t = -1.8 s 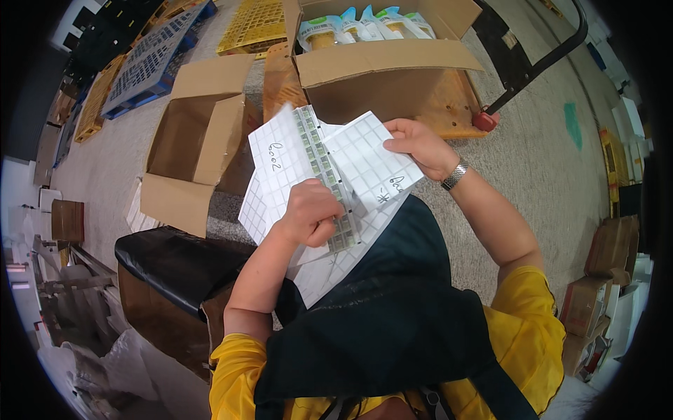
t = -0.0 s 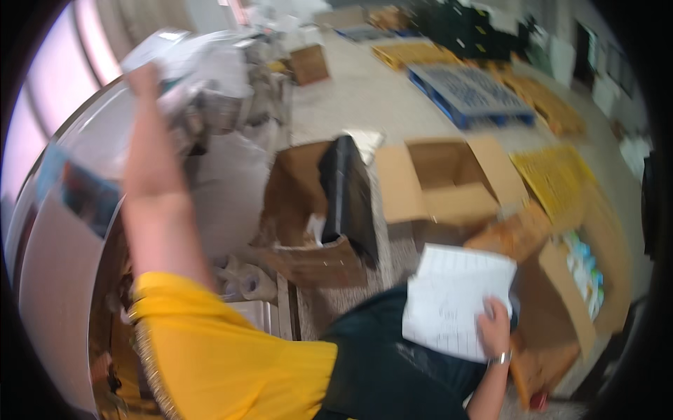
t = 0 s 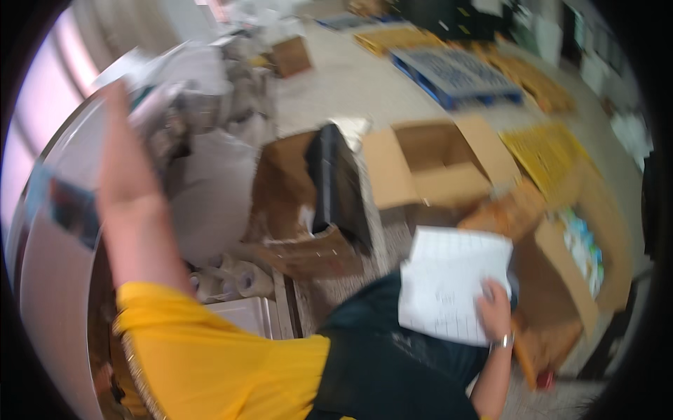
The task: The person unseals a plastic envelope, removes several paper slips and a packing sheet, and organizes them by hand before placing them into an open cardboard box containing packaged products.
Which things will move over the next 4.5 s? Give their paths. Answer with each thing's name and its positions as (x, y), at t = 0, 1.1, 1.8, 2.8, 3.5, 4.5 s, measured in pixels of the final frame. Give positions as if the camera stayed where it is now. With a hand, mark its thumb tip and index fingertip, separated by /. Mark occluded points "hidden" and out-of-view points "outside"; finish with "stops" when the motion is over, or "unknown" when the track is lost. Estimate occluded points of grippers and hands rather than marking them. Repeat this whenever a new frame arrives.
stack of white label sheets with blue handwriting: (454, 286) (513, 229) (519, 240) (582, 303) (525, 318) (485, 293)
white label sheets with black handwriting: hidden hidden hidden (511, 251) (499, 220) (485, 183)
left hand: (155, 69)/(151, 69) (458, 240)/(462, 243) (492, 233)/(496, 229) (476, 238)/(482, 236) (469, 202)/(474, 204) (458, 158)/(466, 165)
right hand: (483, 305)/(488, 288) (526, 270)/(528, 259) (541, 258)/(539, 261) (576, 294)/(559, 286) (525, 301)/(514, 300) (515, 304)/(511, 301)

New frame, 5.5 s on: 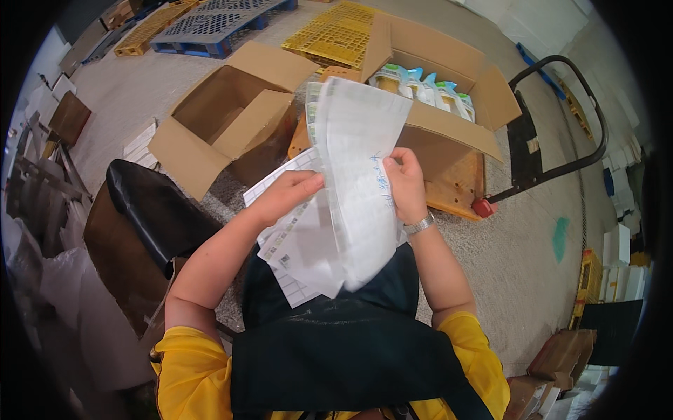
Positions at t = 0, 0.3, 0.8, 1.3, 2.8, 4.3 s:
stack of white label sheets with blue handwriting: (363, 173) (355, 172) (413, 128) (438, 100) stops
green sticker sheet marked 150g: hidden hidden (330, 177) (328, 176) (322, 164) (464, 214)
white label sheets with black handwriting: (300, 241) (300, 241) (300, 241) (300, 241) hidden (306, 193)
left hand: (324, 183)/(330, 188) (313, 170)/(326, 176) (312, 174)/(322, 176) (303, 169)/(307, 164) (302, 162)/(285, 118) (275, 192)/(281, 179)
right hand: (386, 158)/(387, 155) (384, 157)/(386, 156) (442, 132)/(442, 129) (445, 110)/(445, 108) (362, 162)/(356, 147) (483, 201)/(463, 172)

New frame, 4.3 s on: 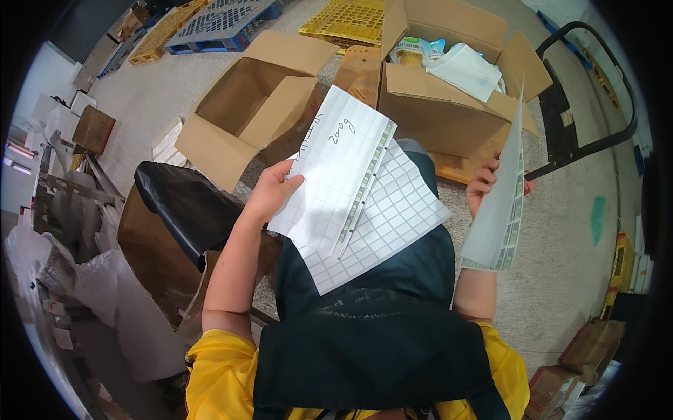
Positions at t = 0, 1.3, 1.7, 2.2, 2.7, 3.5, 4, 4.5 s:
green sticker sheet marked 150g: (501, 194) (416, 196) (421, 182) (411, 182) (474, 194) (474, 222) (477, 216) (403, 175)
large folded grid-backed sticker sheet: (384, 220) (384, 220) (384, 220) (384, 220) (384, 220) (356, 199) (313, 123) (315, 144)
white label sheets with black handwriting: (331, 178) (277, 177) hidden (38, 326) hidden hidden hidden hidden
left hand: (303, 179)/(308, 165) (235, 144)/(226, 145) (15, 187)/(18, 187) unknown
right hand: (520, 180)/(497, 147) (424, 182)/(404, 179) (427, 172)/(411, 168) (422, 171)/(405, 169) (473, 187)/(466, 168) (474, 212)/(472, 197) (482, 211)/(474, 205) (440, 176)/(434, 153)

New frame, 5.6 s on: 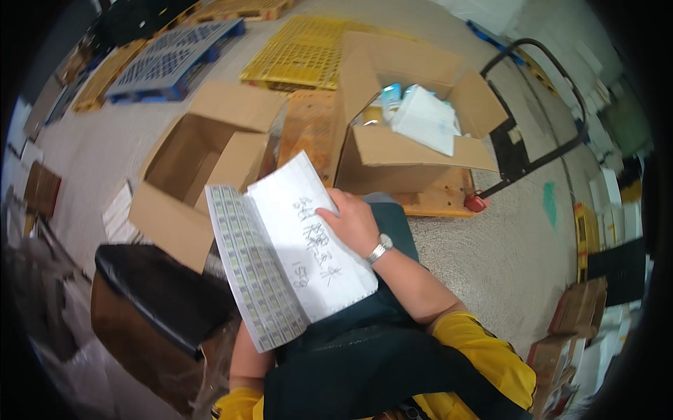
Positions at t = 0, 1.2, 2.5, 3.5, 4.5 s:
green sticker sheet marked 150g: (313, 236) hidden (459, 151) (488, 70) (434, 145)
large folded grid-backed sticker sheet: (258, 268) (329, 226) (310, 241) (311, 237) (349, 231)
left hand: (266, 260)/(277, 245) (275, 220)/(307, 211) (295, 243)/(299, 226) (296, 245)/(304, 222) (353, 263)/(347, 244)
right hand: (322, 210)/(331, 205) (354, 186)/(358, 186) (477, 131)/(477, 125) (505, 93)/(503, 89) (388, 243)/(381, 219)

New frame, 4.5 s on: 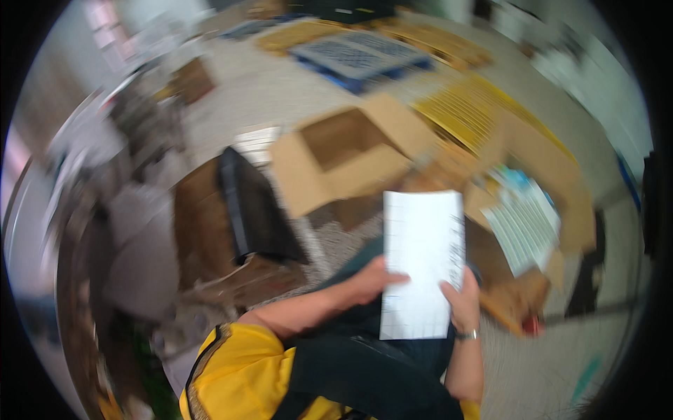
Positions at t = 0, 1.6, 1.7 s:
large folded grid-backed sticker sheet: (423, 265) (362, 276) (362, 277)
left hand: (408, 278)/(415, 264) (67, 205)/(66, 198) (67, 206)/(66, 198)
right hand: (443, 283)/(451, 263) (363, 264)/(354, 254) (363, 264)/(354, 254)

